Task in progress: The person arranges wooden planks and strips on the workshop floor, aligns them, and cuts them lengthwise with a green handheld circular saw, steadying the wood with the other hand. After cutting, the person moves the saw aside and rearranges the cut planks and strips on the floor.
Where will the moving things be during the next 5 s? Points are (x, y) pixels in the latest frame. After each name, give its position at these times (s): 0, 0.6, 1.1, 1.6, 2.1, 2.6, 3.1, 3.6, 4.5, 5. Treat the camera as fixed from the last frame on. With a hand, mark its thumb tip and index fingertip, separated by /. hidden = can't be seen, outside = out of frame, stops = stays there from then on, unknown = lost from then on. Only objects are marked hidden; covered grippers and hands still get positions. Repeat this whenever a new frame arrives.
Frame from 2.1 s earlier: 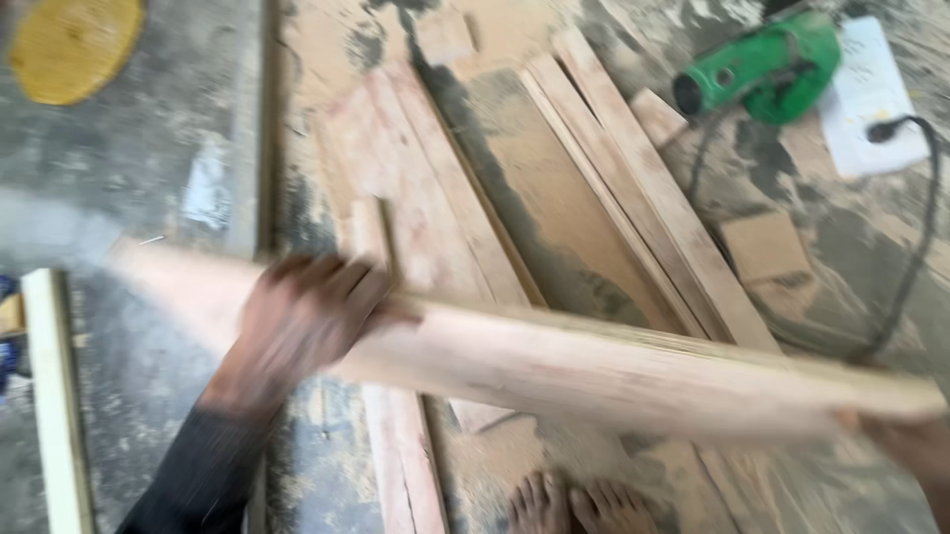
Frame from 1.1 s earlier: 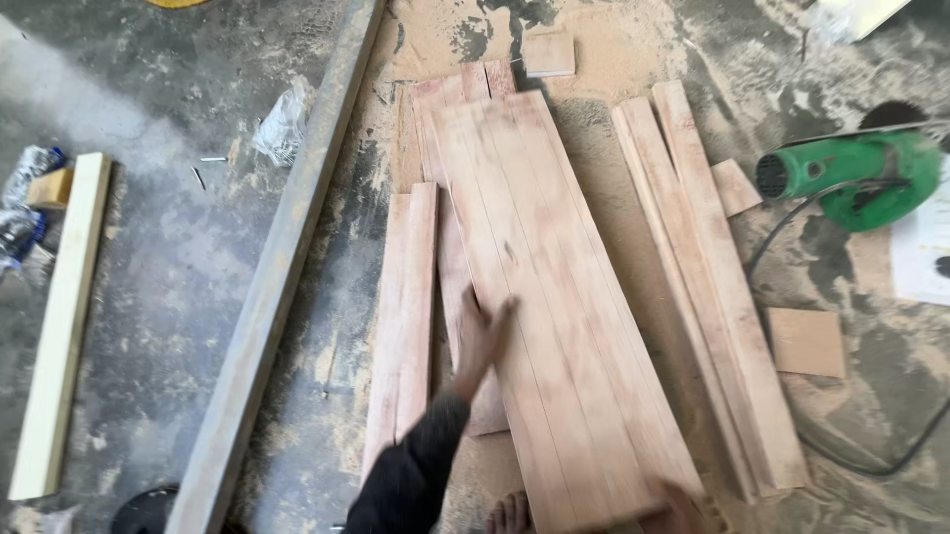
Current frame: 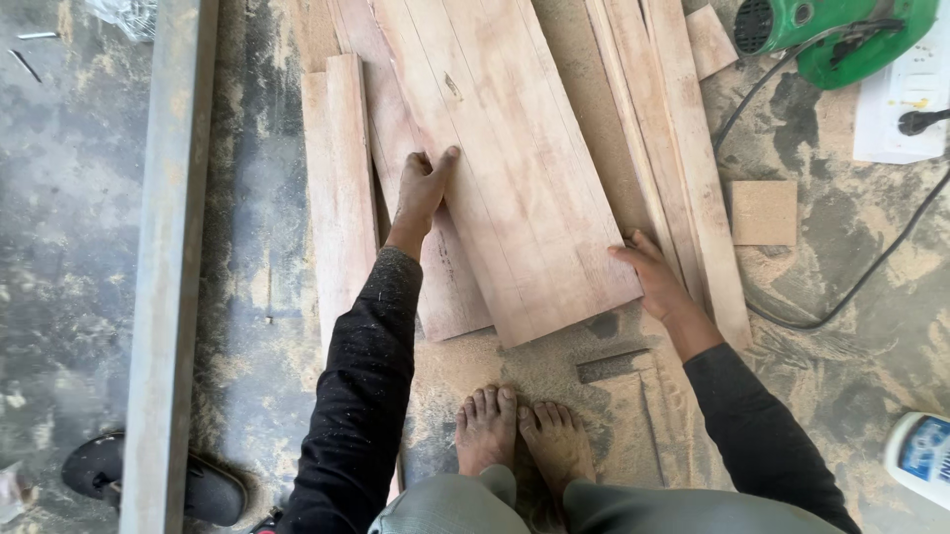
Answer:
wide plywood plank: (497, 141) (480, 149) (478, 119) (479, 118) (479, 121) (477, 104) (478, 111) (473, 125) (473, 135) (474, 135)
green circular saw: (839, 30) (839, 30) (839, 30) (839, 30) (839, 30) (839, 30) (839, 30) (839, 30) (852, 11) (800, 1)
left hand: (460, 136)/(434, 147) (444, 141)/(413, 150) (438, 125)/(414, 140) (458, 134)/(415, 149) (461, 148)/(416, 162) (459, 152)/(419, 169) (458, 160)/(416, 172) (459, 159)/(413, 168) (459, 157)/(415, 165) (463, 151)/(420, 162)
right hand: (607, 245)/(619, 235) (588, 257)/(575, 261) (568, 266)/(565, 252) (575, 204)/(579, 196) (557, 112)/(551, 109) outside outside outside outside outside

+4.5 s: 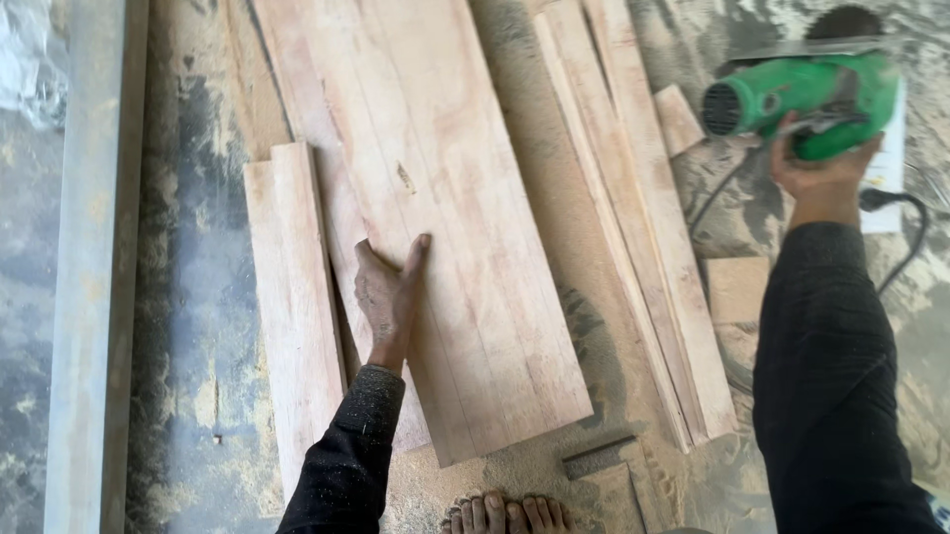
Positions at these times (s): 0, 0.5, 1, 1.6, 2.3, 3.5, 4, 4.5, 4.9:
wide plywood plank: (442, 215) (444, 218) (454, 206) (465, 218) (467, 225) stops
green circular saw: (809, 96) (762, 91) (692, 356) (700, 439) (706, 436) (699, 427) (700, 423) (695, 410) (690, 402)
left hand: (428, 241)/(381, 248) (433, 238)/(387, 247) (431, 228)/(351, 212) (443, 218)/(353, 196) stops
right hand: (926, 106)/(831, 89) (876, 60)/(854, 51) (744, 372)/(716, 352) (739, 485)/(719, 465) (742, 487)/(719, 454) (730, 485)/(717, 455) (726, 487)/(716, 461) (719, 473)/(710, 454) (715, 461)/(708, 442)

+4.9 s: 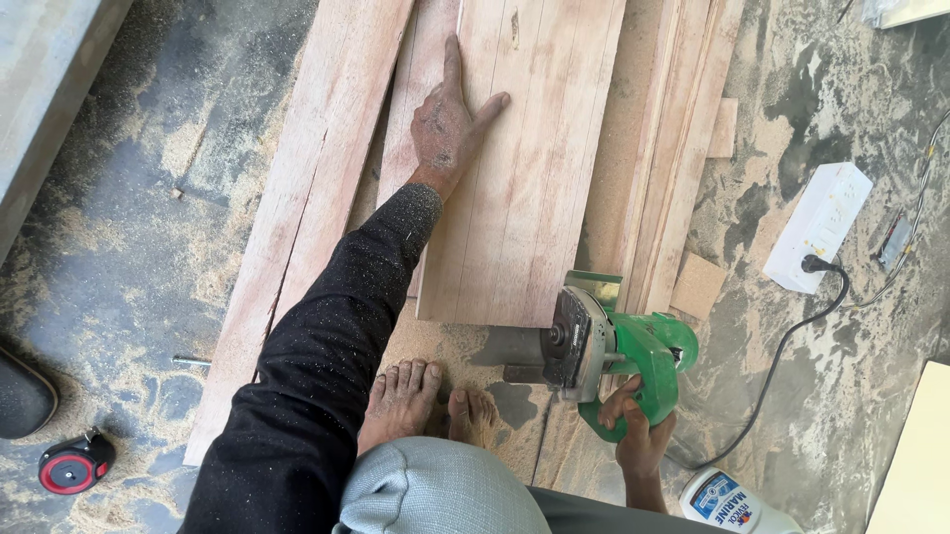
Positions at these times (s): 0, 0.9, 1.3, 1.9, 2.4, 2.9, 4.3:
wide plywood plank: (531, 98) (531, 95) (527, 96) (530, 90) (527, 90) (522, 90) (525, 80)
green circular saw: (616, 355) (622, 331) (623, 320) (627, 302) (628, 290) (629, 273) (644, 213)
right hand: (629, 398)/(627, 384) (632, 375)/(630, 359) (633, 362)/(631, 347) (636, 342)/(633, 327) (638, 329)/(635, 313) (637, 312)/(634, 298) (654, 242)/(651, 233)

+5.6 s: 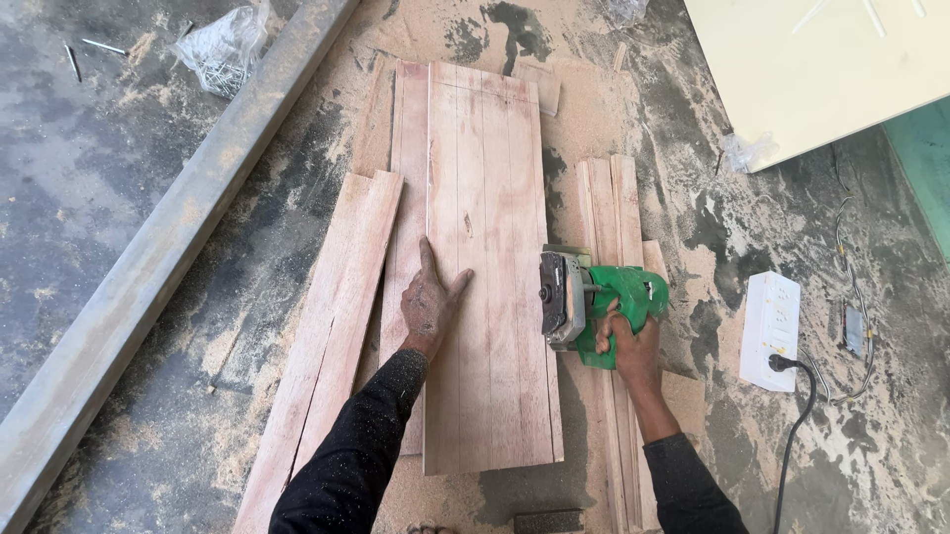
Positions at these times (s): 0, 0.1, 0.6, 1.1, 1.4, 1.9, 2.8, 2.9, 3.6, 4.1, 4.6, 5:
green circular saw: (601, 301) (600, 297) (597, 280) (594, 261) (593, 248) (591, 229) (590, 201) (590, 196) (588, 178) (584, 160) (582, 146) (582, 134)
left hand: (476, 271)/(417, 235) (476, 272)/(417, 236) (474, 272)/(416, 238) (471, 274)/(415, 241) (471, 276)/(416, 243) (471, 277)/(416, 243) (470, 278)/(416, 245) (470, 278)/(416, 245) (470, 280)/(416, 247) stops
right hand: (611, 315)/(608, 311) (611, 310)/(608, 306) (608, 292)/(606, 287) (604, 270)/(602, 266) (604, 256)/(602, 253) (602, 235)/(598, 234) (600, 203)/(596, 203) (599, 198)/(596, 198) (597, 177)/(595, 177) (596, 157)/(593, 157) (593, 140)/(591, 142) (592, 127)/(589, 130)

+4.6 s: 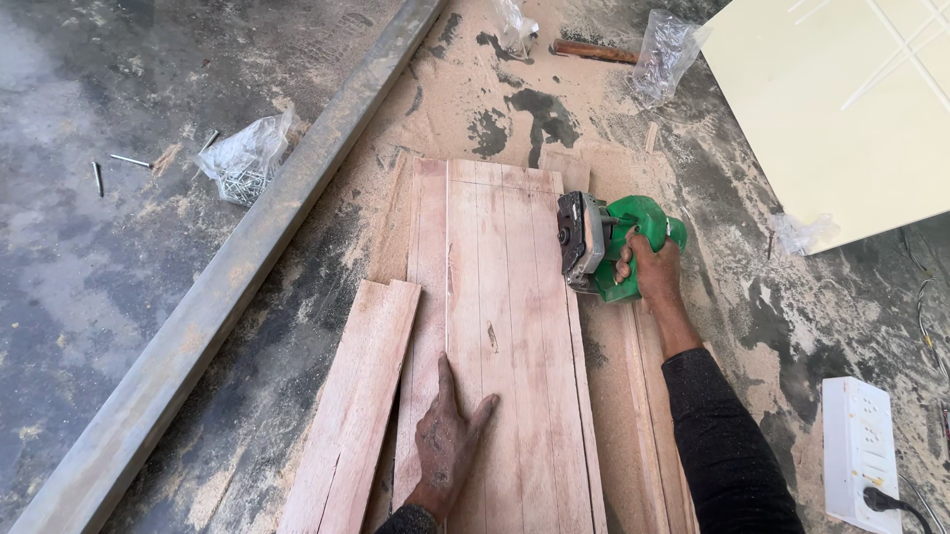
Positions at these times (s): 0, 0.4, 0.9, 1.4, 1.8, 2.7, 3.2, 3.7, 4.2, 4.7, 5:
wide plywood plank: (511, 368) (509, 368) (509, 367) (509, 369) (507, 365) (498, 366) (489, 367) (487, 371) (492, 378) (502, 369) (502, 371)
green circular saw: (617, 242) (616, 228) (611, 214) (610, 201) (604, 191) (775, 328) (805, 379) (801, 406) (805, 421) stops
thin wood offcut strip: hidden hidden hidden hidden (566, 373) (566, 373) (566, 373) (566, 373) (566, 373) (574, 380) (595, 369)
left hand: (495, 399)/(435, 361) (493, 402)/(434, 362) (491, 404)/(432, 368) (490, 405)/(435, 366) (491, 406)/(432, 363) (484, 406)/(426, 363) (475, 400)/(415, 361) (472, 402)/(414, 361) (478, 396)/(416, 355) (486, 387)/(415, 351) (485, 405)/(422, 367)
right hand: (631, 237)/(627, 238) (628, 223)/(624, 225) (623, 208)/(620, 210) (621, 195)/(617, 196) (616, 189)/(610, 183) (818, 365)/(808, 358) (856, 417)/(849, 409) (846, 449)/(830, 433) (591, 483)/(607, 464) (586, 483)/(593, 465) outside/(587, 517)

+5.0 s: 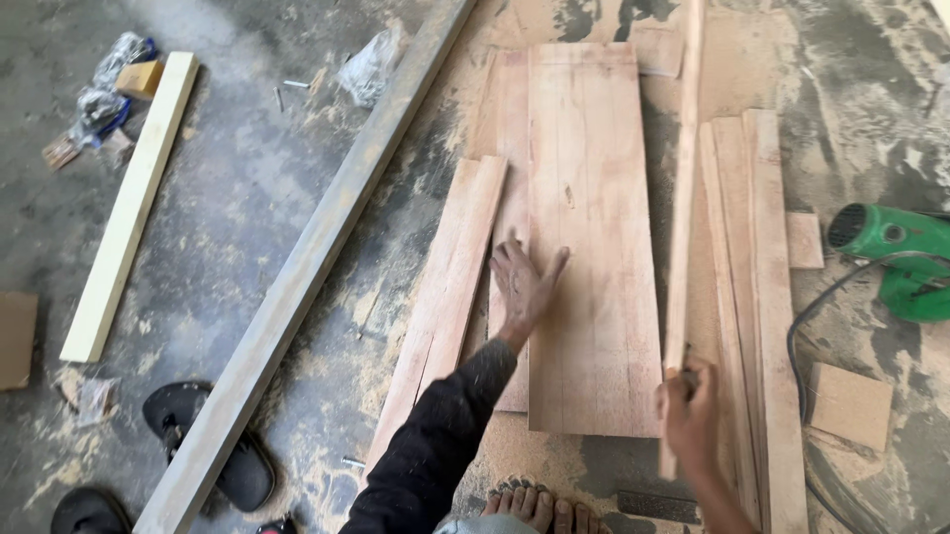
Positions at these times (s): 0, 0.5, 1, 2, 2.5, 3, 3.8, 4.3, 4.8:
wide plywood plank: (591, 230) (590, 231) (593, 230) (602, 253) (609, 255) (608, 242) (605, 254) (603, 240) (600, 235)
green circular saw: (905, 255) (905, 255) (905, 255) (905, 255) (905, 255) (905, 255) (905, 255) (905, 255) (934, 241)
thin wood offcut strip: (683, 223) (401, 234) (260, 343) (260, 317) stops
left hand: (572, 253)/(519, 229) (424, 283)/(405, 270) (354, 333)/(324, 316) (570, 352)/(535, 316) (578, 341)/(546, 312) (583, 332)/(546, 300) (586, 321)/(537, 278) (602, 320)/(555, 271) (600, 319)/(558, 273)
right hand: (668, 372)/(672, 362) (636, 379)/(634, 368) (675, 401)/(679, 394) (650, 368)/(667, 363) (661, 363)/(685, 363) (658, 350)/(668, 348) (685, 352)/(664, 358) outside/(916, 308) outside

